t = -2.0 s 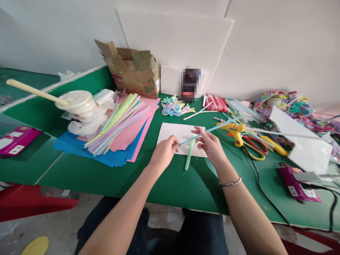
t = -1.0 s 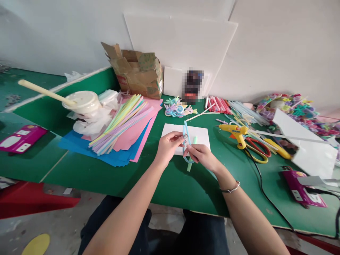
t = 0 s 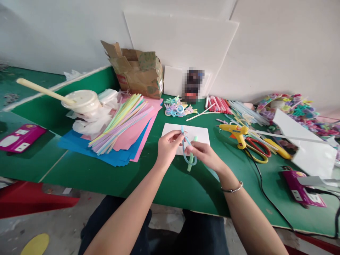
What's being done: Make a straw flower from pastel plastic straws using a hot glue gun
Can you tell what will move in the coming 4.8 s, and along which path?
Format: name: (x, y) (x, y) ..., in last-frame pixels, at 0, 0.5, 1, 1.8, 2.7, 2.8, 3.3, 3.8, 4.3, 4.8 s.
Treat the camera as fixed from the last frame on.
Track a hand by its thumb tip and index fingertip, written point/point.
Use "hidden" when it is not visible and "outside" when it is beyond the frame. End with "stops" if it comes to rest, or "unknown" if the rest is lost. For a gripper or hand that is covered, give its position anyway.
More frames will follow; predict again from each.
left hand: (187, 133)/(186, 134) (193, 137)/(193, 138) (188, 135)/(189, 131) (191, 136)/(190, 137) (178, 127)/(177, 129) (177, 127)/(175, 129) (173, 124)/(171, 126) (170, 122)/(168, 124) stops
right hand: (188, 146)/(186, 155) (193, 139)/(189, 152) (190, 141)/(186, 151) (189, 142)/(189, 154) (186, 146)/(181, 153) (186, 147)/(180, 154) (184, 149)/(178, 156) (187, 147)/(181, 155) (188, 146)/(182, 153) (190, 144)/(191, 150)

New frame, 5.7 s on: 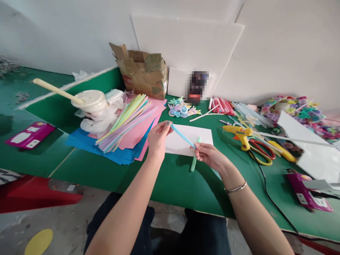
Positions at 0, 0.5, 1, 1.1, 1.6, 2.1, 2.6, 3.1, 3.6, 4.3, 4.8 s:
light blue plastic straw: (192, 145) (200, 132) (207, 133) (203, 132) (202, 134) (200, 133) (200, 133) (197, 133) (207, 134) (223, 158) (215, 137)
left hand: (172, 121)/(170, 123) (179, 126)/(176, 127) (185, 134)/(183, 135) (182, 131)/(181, 133) (187, 135)/(184, 133) (186, 130)/(183, 131) (193, 136)/(189, 135) (191, 133)/(188, 133) (194, 133)/(192, 140) (200, 144)/(201, 138) (192, 137)/(191, 139)
right hand: (194, 144)/(194, 150) (210, 132)/(208, 134) (222, 127)/(219, 135) (218, 128)/(216, 136) (216, 129)/(215, 136) (213, 130)/(211, 135) (215, 130)/(214, 134) (208, 130)/(208, 134) (218, 129)/(216, 136) (208, 140)/(206, 147) (202, 140)/(199, 142)

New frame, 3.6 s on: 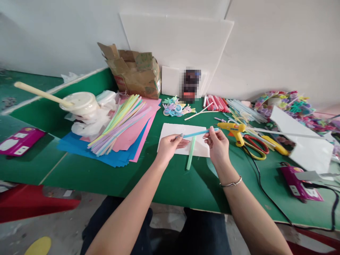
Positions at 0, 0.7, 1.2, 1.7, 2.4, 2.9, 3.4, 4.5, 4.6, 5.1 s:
light blue plastic straw: (200, 132) (216, 155) (208, 135) (208, 131) (209, 130) (214, 122) (207, 125) (205, 126) (205, 127) (208, 128)
left hand: (187, 132)/(186, 139) (194, 142)/(195, 136) (186, 136)/(185, 138) (187, 137)/(187, 139) (188, 135)/(190, 135) (189, 125)/(191, 125) (188, 126)/(189, 128) (192, 132)/(193, 132) (191, 130)/(190, 131) (193, 130)/(187, 134)
right hand: (211, 127)/(210, 134) (201, 138)/(200, 146) (195, 138)/(193, 140) (200, 132)/(197, 135) (198, 133)/(197, 131) (201, 124)/(203, 122) (199, 126)/(200, 126) (198, 127)/(199, 129) (197, 128)/(198, 129) (195, 129)/(196, 131)

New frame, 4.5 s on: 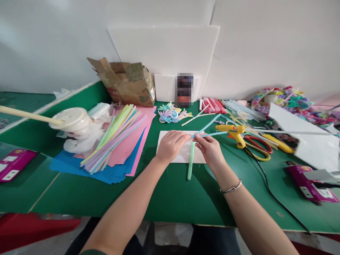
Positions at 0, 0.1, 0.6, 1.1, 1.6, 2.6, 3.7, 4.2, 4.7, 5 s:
left hand: (190, 139)/(191, 139) (189, 137)/(188, 139) (190, 137)/(185, 142) (189, 139)/(189, 138) (185, 135)/(185, 139) (188, 138)/(188, 139) (190, 141)/(191, 137) (186, 136)/(184, 138) (187, 141)/(184, 144) (186, 137)/(183, 141)

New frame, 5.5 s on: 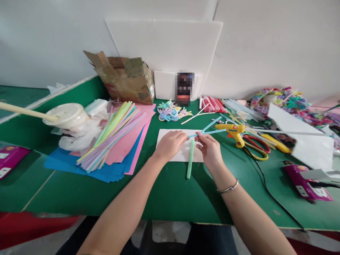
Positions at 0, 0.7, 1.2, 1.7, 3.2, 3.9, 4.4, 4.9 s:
left hand: (187, 137)/(187, 141) (187, 133)/(182, 141) (188, 135)/(189, 133) (186, 134)/(184, 137) (186, 130)/(181, 134) (180, 132)/(179, 139) (185, 132)/(185, 131) (183, 135)/(184, 137)
right hand: (198, 132)/(199, 137) (199, 135)/(196, 139) (200, 131)/(199, 133) (200, 130)/(200, 134) (202, 130)/(201, 136) (200, 131)/(199, 137) (205, 129)/(204, 136) (202, 131)/(204, 136)

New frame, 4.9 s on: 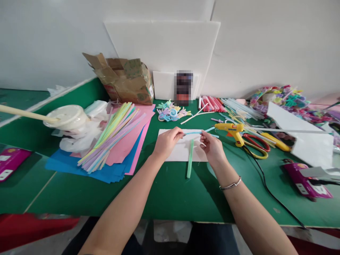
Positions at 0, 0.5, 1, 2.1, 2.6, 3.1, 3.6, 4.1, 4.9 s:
left hand: (182, 135)/(183, 137) (179, 130)/(174, 136) (188, 132)/(183, 138) (184, 136)/(184, 134) (182, 134)/(183, 137) (178, 133)/(178, 135) (181, 130)/(180, 135) (186, 139)/(189, 138) (179, 131)/(173, 136)

